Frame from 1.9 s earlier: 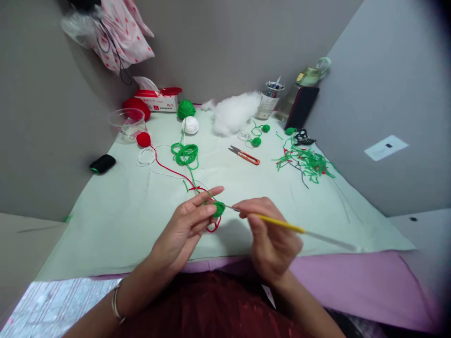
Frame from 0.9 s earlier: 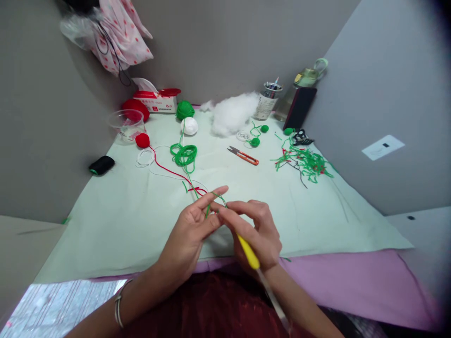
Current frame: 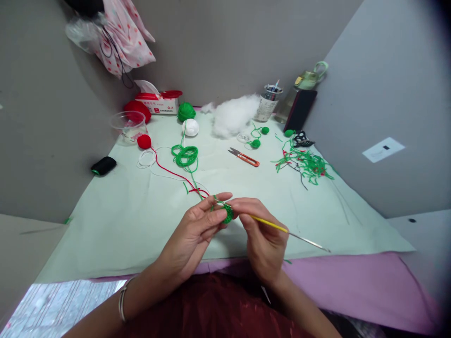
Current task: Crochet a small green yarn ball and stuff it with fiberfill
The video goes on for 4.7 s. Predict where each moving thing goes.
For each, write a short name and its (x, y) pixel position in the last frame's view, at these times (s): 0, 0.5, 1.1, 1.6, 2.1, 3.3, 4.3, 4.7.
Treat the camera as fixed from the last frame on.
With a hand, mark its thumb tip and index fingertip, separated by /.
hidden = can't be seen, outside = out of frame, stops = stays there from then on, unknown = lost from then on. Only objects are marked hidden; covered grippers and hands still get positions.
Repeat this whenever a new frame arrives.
yellow-handled crochet hook: (271, 224) (268, 217) (266, 209) (269, 217) (259, 221) (282, 211) (269, 226) (274, 213)
left hand: (231, 209)/(230, 193) (232, 210)/(228, 188) (230, 212)/(232, 193) (231, 213)/(227, 193) (228, 204)/(221, 182) (221, 212)/(225, 196) (231, 209)/(228, 189) (232, 209)/(230, 191)
right hand: (239, 211)/(231, 209) (243, 211)/(234, 210) (251, 206)/(240, 207) (243, 208)/(232, 207) (237, 209)/(227, 205) (254, 208)/(241, 207) (237, 214)/(226, 208) (249, 207)/(237, 206)

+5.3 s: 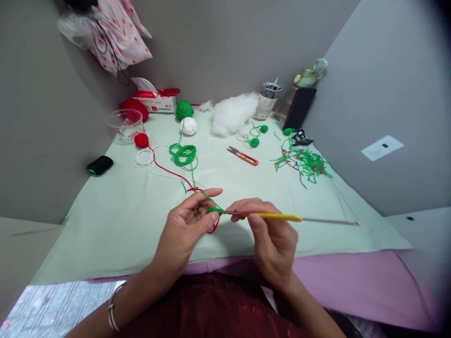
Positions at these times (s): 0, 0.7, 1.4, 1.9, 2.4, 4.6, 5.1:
yellow-handled crochet hook: (278, 217) (278, 240) (241, 249) (276, 200) (287, 225) (259, 182) (261, 183)
small green crochet piece: (215, 212) (218, 212) (214, 208) (226, 212) (217, 211) (254, 197) (252, 198)
right hand: (249, 213)/(235, 211) (240, 224)/(226, 220) (230, 219)/(220, 211) (253, 199)/(242, 200) (251, 220)/(237, 213) (258, 180)/(251, 182) (260, 183)/(253, 183)

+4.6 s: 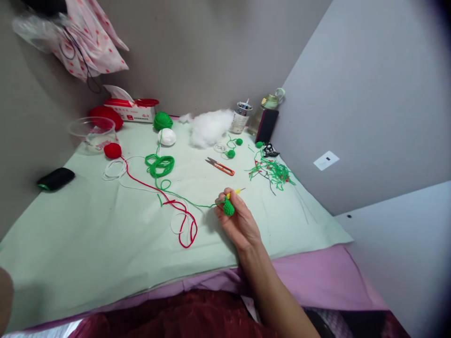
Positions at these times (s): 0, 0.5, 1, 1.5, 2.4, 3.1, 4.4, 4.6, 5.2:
yellow-handled crochet hook: (233, 193) (233, 194) (247, 197) (239, 182) (235, 193) (234, 194) stops
small green crochet piece: (228, 207) (226, 209) (246, 211) (209, 186) (210, 196) (207, 193) stops
right hand: (231, 191)/(226, 193) (232, 194)/(227, 194) (253, 189)/(250, 193) (221, 180)/(218, 178) (217, 194)/(221, 193) (213, 196)/(217, 192) (207, 200)/(211, 194) (206, 199)/(211, 195) (207, 196)/(212, 192)

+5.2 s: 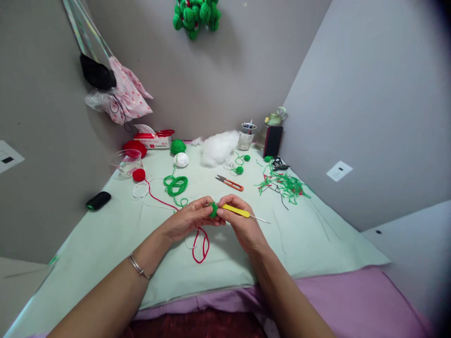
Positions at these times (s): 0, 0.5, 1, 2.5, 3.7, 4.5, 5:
yellow-handled crochet hook: (237, 210) (237, 211) (238, 209) (239, 212) (258, 235) (255, 232) (261, 218)
small green crochet piece: (214, 210) (214, 210) (215, 209) (215, 208) (226, 236) (223, 236) (219, 229)
left hand: (215, 209)/(215, 211) (215, 208)/(217, 212) (217, 212)/(220, 213) (218, 210)/(218, 210) (179, 185)/(203, 221) (224, 234)/(220, 199) (222, 225)/(219, 198)
right hand: (215, 211)/(220, 207) (216, 211)/(221, 208) (218, 208)/(222, 206) (219, 211)/(223, 208) (230, 238)/(238, 237) (230, 228)/(224, 224) (241, 217)/(232, 219)

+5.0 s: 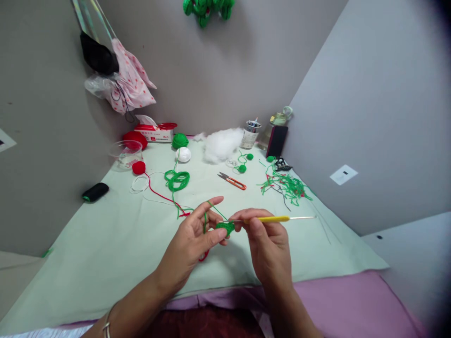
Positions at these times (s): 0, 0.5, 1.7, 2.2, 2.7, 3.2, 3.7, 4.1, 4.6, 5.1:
yellow-handled crochet hook: (271, 219) (279, 232) (269, 235) (266, 229) (273, 222) (282, 238) (272, 240) (269, 220) (243, 270) (270, 224)
left hand: (230, 225)/(225, 196) (224, 224)/(219, 200) (230, 224)/(226, 203) (228, 223)/(227, 203) (223, 226)/(223, 206) (227, 224)/(226, 205) (226, 221)/(228, 208) (225, 225)/(227, 208) (229, 228)/(223, 207) (229, 228)/(228, 209)
right hand: (250, 216)/(240, 218) (251, 226)/(238, 225) (238, 224)/(229, 223) (243, 221)/(235, 222) (254, 220)/(240, 223) (249, 229)/(238, 226) (240, 229)/(231, 223) (249, 218)/(238, 221) (232, 241)/(220, 232) (249, 220)/(236, 219)

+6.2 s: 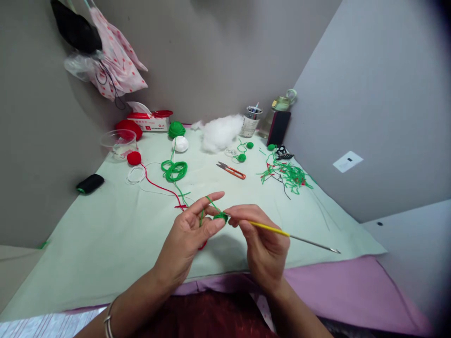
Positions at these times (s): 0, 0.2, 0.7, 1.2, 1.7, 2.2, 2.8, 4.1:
yellow-handled crochet hook: (271, 229) (248, 253) (270, 209) (241, 265) (271, 226) (268, 217) (247, 258) (273, 209)
right hand: (237, 219)/(226, 217) (232, 225)/(221, 218) (251, 207)/(239, 210) (231, 233)/(217, 226) (236, 220)/(225, 216) (244, 211)/(233, 211) (229, 231)/(216, 223) (254, 210)/(241, 213)

